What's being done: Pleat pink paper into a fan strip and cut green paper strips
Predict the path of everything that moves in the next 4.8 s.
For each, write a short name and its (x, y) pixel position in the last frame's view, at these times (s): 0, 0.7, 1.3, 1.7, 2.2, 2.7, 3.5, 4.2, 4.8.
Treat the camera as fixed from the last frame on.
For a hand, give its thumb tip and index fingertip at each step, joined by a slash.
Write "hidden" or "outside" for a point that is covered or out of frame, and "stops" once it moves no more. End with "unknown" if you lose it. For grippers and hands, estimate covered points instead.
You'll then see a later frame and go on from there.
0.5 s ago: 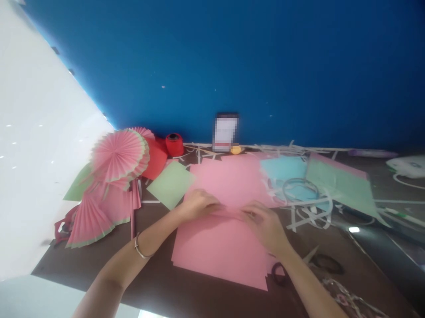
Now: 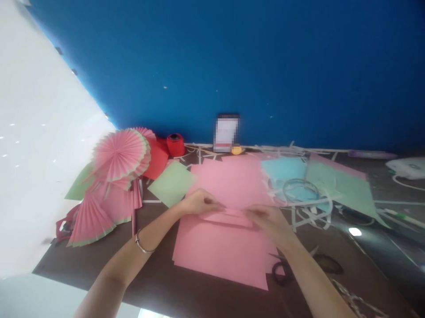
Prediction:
pleated pink paper with green edges: (229, 216) (229, 210) (228, 208) (229, 201) stops
left hand: (224, 210)/(215, 213) (214, 203)/(213, 202) (214, 201)/(216, 201) (209, 196)/(214, 196) (210, 199)/(210, 201) (212, 195)/(209, 196) (210, 189)/(203, 195) (209, 190)/(204, 193) (219, 205)/(226, 196)
right hand: (243, 210)/(242, 214) (250, 208)/(249, 209) (249, 210)/(248, 214) (256, 210)/(246, 208) (245, 211)/(236, 209) (245, 204)/(244, 208) (244, 200)/(247, 203) (245, 200)/(244, 202) (242, 208)/(225, 199)

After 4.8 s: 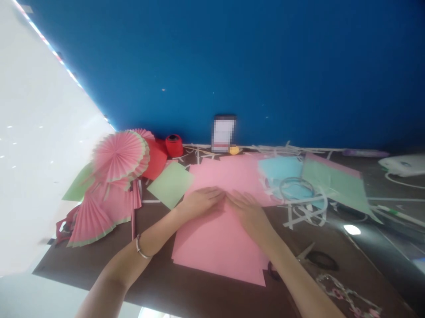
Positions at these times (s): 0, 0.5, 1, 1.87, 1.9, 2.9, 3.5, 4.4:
pleated pink paper with green edges: (225, 199) (226, 199) (226, 201) (225, 197) (225, 197) (224, 201) (226, 202) (226, 208)
left hand: (217, 204)/(224, 195) (209, 201)/(216, 194) (206, 192)/(209, 195) (209, 196)/(211, 196) (209, 196)/(210, 197) (202, 202)/(197, 204) (210, 199)/(210, 197) (216, 203)/(217, 205)
right hand: (240, 206)/(224, 198) (250, 213)/(240, 202) (248, 204)/(243, 204) (241, 204)/(240, 207) (241, 204)/(240, 207) (242, 209)/(240, 211) (243, 207)/(242, 211) (237, 211)/(227, 199)

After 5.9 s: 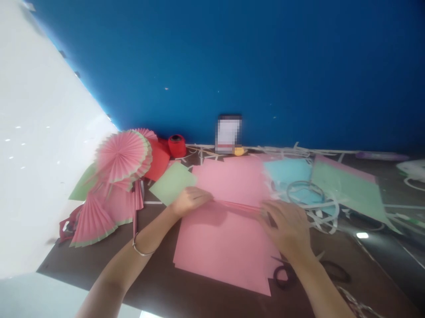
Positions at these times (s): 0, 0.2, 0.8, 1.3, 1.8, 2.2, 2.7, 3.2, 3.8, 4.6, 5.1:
pleated pink paper with green edges: (234, 206) (234, 205) (233, 206) (232, 204) (232, 202) (231, 204) (230, 204) (220, 197) (235, 219) (239, 217) (235, 209)
left hand: (206, 200)/(214, 198) (206, 199)/(214, 198) (206, 199)/(212, 197) (208, 196)/(209, 195) (209, 194)/(210, 192) (205, 191)/(206, 194) (231, 206)/(231, 205) (222, 196)/(224, 205) (236, 218)/(236, 233) (237, 225)/(240, 231) (227, 215)/(232, 217)
right hand: (258, 209)/(261, 206) (258, 210)/(259, 207) (260, 211)/(258, 210) (262, 212)/(254, 213) (260, 212)/(253, 210) (257, 215)/(251, 218) (239, 217)/(239, 221) (234, 222)/(235, 221) (237, 214)/(237, 218) (248, 210)/(248, 215) (255, 207)/(261, 195)

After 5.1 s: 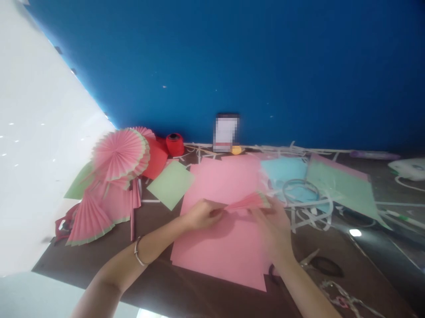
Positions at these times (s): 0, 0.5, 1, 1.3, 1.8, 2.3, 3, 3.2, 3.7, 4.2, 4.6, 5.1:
pleated pink paper with green edges: (232, 207) (229, 202) (227, 202) (228, 204) (228, 207) (225, 203) (223, 206) (225, 208) (228, 215) (229, 217) (227, 217) (227, 209)
left hand: (224, 213)/(229, 215) (214, 200)/(222, 197) (218, 199)/(220, 193) (219, 205)/(225, 200) (210, 202)/(222, 201) (210, 202)/(223, 200) (225, 203)/(215, 201) (226, 206)/(218, 202) (228, 214)/(227, 210) (229, 215)/(228, 213) (230, 224)/(231, 214) (222, 214)/(234, 208)
right hand: (251, 204)/(257, 193) (248, 210)/(247, 200) (244, 213)/(244, 213) (244, 214)/(241, 217) (233, 223)/(233, 217) (235, 217)/(234, 215) (232, 216)/(229, 217) (235, 214)/(233, 214) (237, 214)/(237, 212) (243, 208)/(252, 199) (246, 208)/(253, 208) (252, 205)/(257, 204)

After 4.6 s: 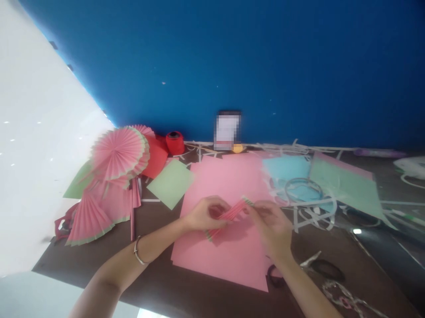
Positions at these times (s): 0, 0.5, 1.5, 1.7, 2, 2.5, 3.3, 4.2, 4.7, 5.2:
pleated pink paper with green edges: (228, 216) (228, 208) (233, 211) (235, 210) (235, 208) (231, 204) (226, 196) (224, 198) (225, 197) (223, 192)
left hand: (231, 224)/(232, 214) (223, 213)/(235, 207) (224, 214)/(235, 213) (225, 214)/(229, 207) (228, 213)/(229, 207) (220, 207)/(227, 207) (213, 199)/(220, 196) (208, 194)/(213, 195) (206, 194)/(215, 192) (204, 190)/(206, 188)
right hand: (248, 207)/(254, 207) (254, 205)/(259, 204) (242, 211)/(250, 193) (247, 207)/(255, 194) (249, 206)/(257, 195) (257, 205)/(260, 202) (251, 207)/(251, 207) (242, 211)/(238, 212) (241, 212)/(236, 207) (245, 210)/(243, 212)

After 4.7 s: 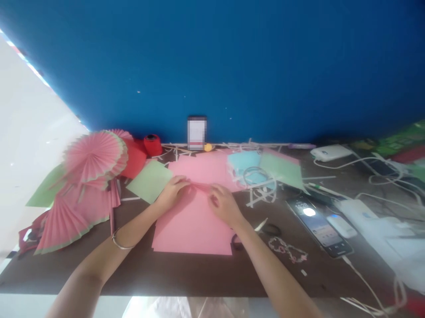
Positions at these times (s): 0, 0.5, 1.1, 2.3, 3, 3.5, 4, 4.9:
pleated pink paper with green edges: (199, 187) (197, 183) (197, 182) (196, 183) (190, 191) (186, 195) (185, 199) (184, 190)
left hand: (183, 187)/(190, 184) (181, 183)/(183, 182) (181, 182)/(183, 184) (178, 188)/(183, 189) (168, 184)/(172, 180) (177, 191)/(179, 191) (174, 195)/(183, 194) (185, 199)/(183, 184)
right hand: (211, 197)/(207, 194) (214, 195)/(212, 197) (215, 194)/(212, 196) (213, 192)/(213, 195) (204, 192)/(203, 189) (198, 189)/(192, 184) (196, 193)/(187, 194) (195, 191)/(195, 191)

